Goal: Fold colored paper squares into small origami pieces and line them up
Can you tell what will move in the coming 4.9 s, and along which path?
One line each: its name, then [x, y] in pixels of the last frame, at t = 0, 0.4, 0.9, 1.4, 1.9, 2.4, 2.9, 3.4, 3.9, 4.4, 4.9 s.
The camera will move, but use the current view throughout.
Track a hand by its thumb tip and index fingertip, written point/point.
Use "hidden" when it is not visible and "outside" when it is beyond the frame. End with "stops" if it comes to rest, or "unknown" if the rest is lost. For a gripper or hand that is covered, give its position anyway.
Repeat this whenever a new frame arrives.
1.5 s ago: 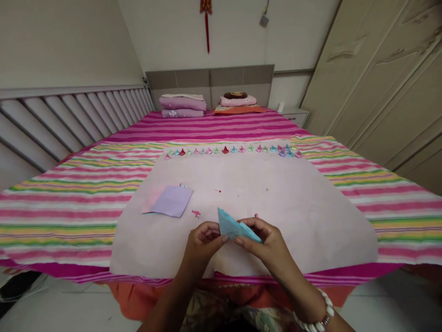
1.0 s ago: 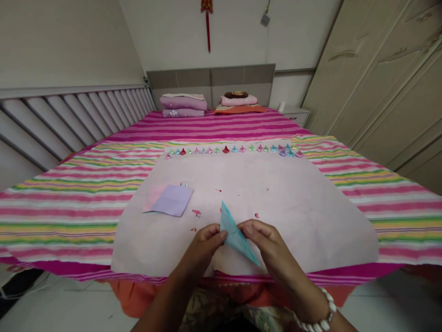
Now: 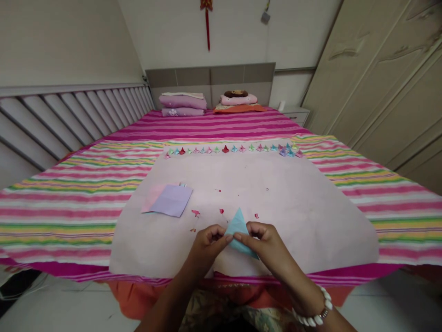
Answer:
light blue origami paper: [239, 231] [233, 247] [242, 227] [239, 223] [228, 225] [237, 234] stops
left hand: [233, 235]/[230, 243] [236, 225]/[233, 233] [241, 229]/[237, 240] [235, 222]/[231, 238] [223, 218]/[224, 229] [232, 225]/[235, 236] stops
right hand: [234, 233]/[247, 244] [228, 246]/[243, 254] [240, 222]/[242, 231] [230, 236]/[235, 242] [246, 227]/[245, 236] [243, 225]/[242, 231] [243, 225]/[244, 234] [242, 226]/[242, 233] [242, 227]/[242, 233] stops

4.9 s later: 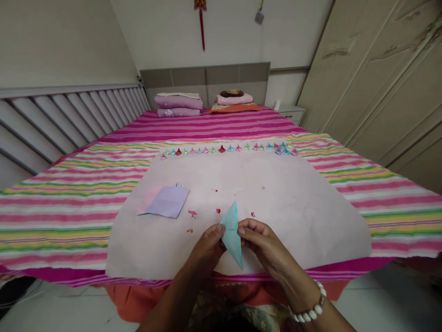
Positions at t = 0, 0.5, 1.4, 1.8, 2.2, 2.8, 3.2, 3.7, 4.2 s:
light blue origami paper: [231, 233] [237, 236] [230, 229] [234, 229] [233, 217] [229, 219] [231, 223] stops
left hand: [226, 224]/[234, 235] [232, 227]/[235, 232] [229, 227]/[229, 214] [227, 228]/[233, 220] [231, 224]/[235, 221] [228, 214]/[226, 224] [233, 221]/[232, 225] [232, 234]/[228, 216] [225, 231]/[236, 225]
right hand: [237, 230]/[237, 230] [234, 231]/[234, 230] [237, 227]/[228, 221] [239, 220]/[237, 217] [237, 228]/[236, 218] [228, 237]/[231, 243] [231, 234]/[235, 236] stops

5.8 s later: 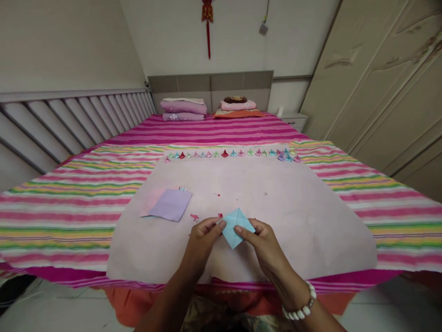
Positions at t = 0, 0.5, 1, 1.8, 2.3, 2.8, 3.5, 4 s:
light blue origami paper: [236, 227] [234, 228] [232, 238] [233, 237] [235, 239] [232, 232] [232, 227] [239, 237]
left hand: [228, 222]/[231, 221] [227, 227]/[228, 230] [239, 243]/[242, 242] [226, 234]/[231, 228] [231, 237]/[233, 238] [224, 219]/[225, 224] [225, 222]/[229, 229] [231, 230]/[234, 235]
right hand: [235, 226]/[235, 228] [252, 224]/[237, 217] [240, 232]/[242, 236] [239, 231]/[239, 228] [238, 233]/[235, 227] [236, 226]/[239, 232] [241, 222]/[239, 227] [240, 223]/[241, 230]

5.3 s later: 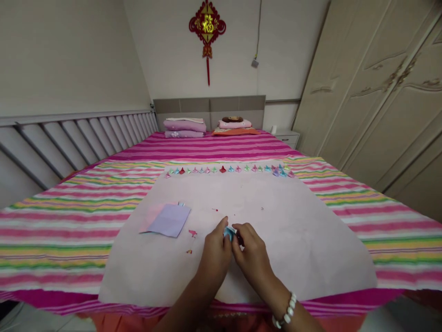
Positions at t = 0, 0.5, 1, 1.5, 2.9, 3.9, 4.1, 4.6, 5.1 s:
light blue origami paper: [230, 233] [232, 240] [235, 240] [232, 243] [233, 236] [227, 236] [226, 238] [228, 240] [228, 243]
left hand: [229, 235]/[229, 218] [229, 238]/[235, 225] [233, 240]/[236, 226] [229, 245]/[235, 220] [230, 248]/[236, 241] [234, 243]/[236, 244] [232, 246]/[237, 245] [237, 247]/[240, 247] [238, 246]/[241, 250]
right hand: [237, 237]/[229, 229] [240, 238]/[230, 234] [242, 237]/[236, 231] [239, 241]/[229, 234] [244, 231]/[238, 221] [236, 244]/[235, 241] [237, 245]/[236, 241] [239, 245]/[241, 242] [239, 245]/[242, 241]

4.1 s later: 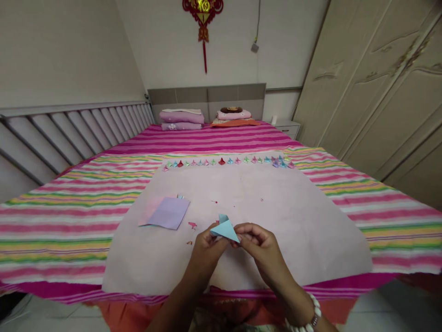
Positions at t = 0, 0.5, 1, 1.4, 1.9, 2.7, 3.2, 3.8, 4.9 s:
light blue origami paper: [225, 230] [227, 232] [227, 234] [229, 227] [232, 228] [233, 235] stops
left hand: [232, 237]/[237, 236] [237, 238]/[239, 238] [238, 237]/[241, 240] [236, 235]/[240, 236] [231, 233]/[233, 236] [234, 236]/[229, 217] [236, 239]/[232, 228] [237, 234]/[236, 241] [235, 237]/[234, 239]
right hand: [236, 236]/[235, 232] [239, 236]/[241, 233] [239, 236]/[241, 232] [243, 234]/[240, 228] [241, 234]/[237, 229] [233, 244]/[236, 236] [233, 239]/[240, 243] [229, 246]/[233, 251] [230, 246]/[232, 226]

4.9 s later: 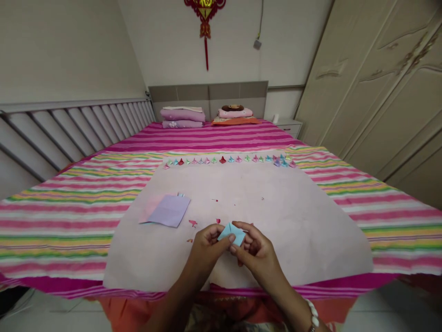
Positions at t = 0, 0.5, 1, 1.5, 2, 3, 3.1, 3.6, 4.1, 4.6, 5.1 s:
left hand: [235, 235]/[234, 238] [234, 241]/[233, 231] [229, 242]/[233, 240] [236, 243]/[231, 238] [231, 242]/[232, 232] [233, 242]/[233, 241] [232, 240]/[226, 243] [233, 235]/[235, 235] [231, 238]/[229, 236] [231, 235]/[229, 235] [232, 234]/[232, 225]
right hand: [231, 245]/[232, 224] [239, 238]/[238, 234] [241, 242]/[240, 237] [241, 240]/[238, 224] [239, 239]/[239, 219] [235, 241]/[234, 247] [235, 241]/[238, 246] [239, 233]/[239, 236] [238, 233]/[240, 243] [234, 237]/[232, 236] [239, 233]/[232, 231]

